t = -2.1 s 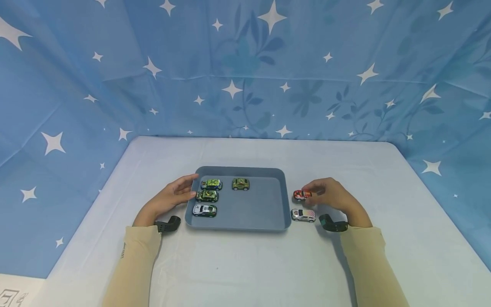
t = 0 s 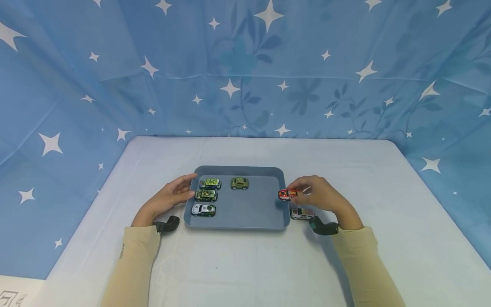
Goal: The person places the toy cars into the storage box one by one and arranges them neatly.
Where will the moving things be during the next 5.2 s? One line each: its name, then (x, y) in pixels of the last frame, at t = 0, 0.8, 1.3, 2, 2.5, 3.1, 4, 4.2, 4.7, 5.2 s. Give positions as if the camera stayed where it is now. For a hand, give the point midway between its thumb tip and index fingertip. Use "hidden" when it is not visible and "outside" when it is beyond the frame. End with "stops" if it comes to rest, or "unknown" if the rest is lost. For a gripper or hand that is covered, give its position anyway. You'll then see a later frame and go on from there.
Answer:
red toy car: (288, 194) (283, 198) (280, 197) (279, 196) (272, 196) (264, 195) (251, 196) (249, 196) (244, 195) (240, 194)
right hand: (293, 196) (287, 199) (285, 200) (283, 199) (277, 199) (268, 198) (256, 198) (253, 198) (248, 196) (244, 195)

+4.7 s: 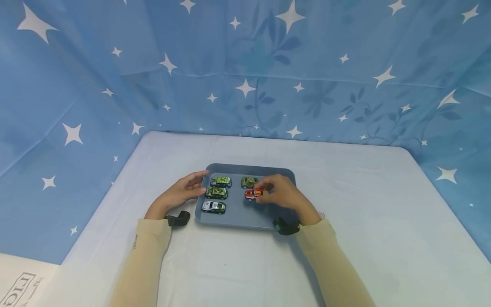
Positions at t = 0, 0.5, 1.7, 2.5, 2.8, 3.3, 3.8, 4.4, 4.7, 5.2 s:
right hand: (259, 196) (255, 195) (252, 193) (251, 195) (252, 195) (253, 195) (257, 191) (261, 193) (263, 195) (271, 194)

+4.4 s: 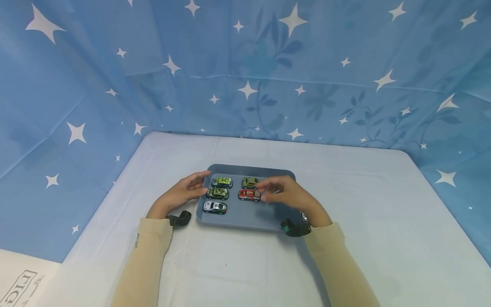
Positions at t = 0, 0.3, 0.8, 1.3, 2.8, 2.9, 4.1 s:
right hand: (263, 194) (264, 196) (272, 194) (277, 195) (292, 197) (295, 198) (312, 199)

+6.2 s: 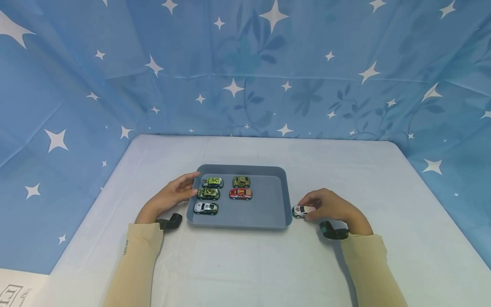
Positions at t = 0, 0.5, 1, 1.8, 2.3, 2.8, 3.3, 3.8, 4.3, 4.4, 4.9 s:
white and pink toy car: (304, 211) (306, 209) (307, 207) (304, 206) (298, 208) (292, 207) (284, 207) (274, 205) (264, 205) (261, 206) (253, 205)
right hand: (306, 215) (308, 212) (309, 210) (307, 209) (299, 210) (295, 210) (285, 209) (276, 207) (265, 207) (263, 207) (255, 207)

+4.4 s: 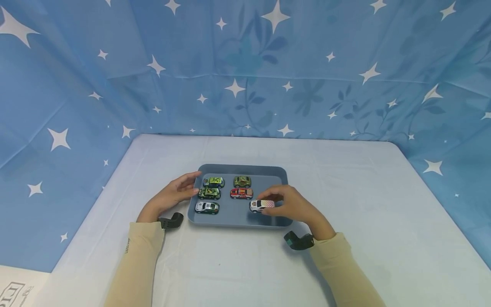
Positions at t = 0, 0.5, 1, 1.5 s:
white and pink toy car: (262, 206) (255, 204) (247, 205) (243, 205)
right hand: (264, 207) (256, 207) (248, 207) (245, 207)

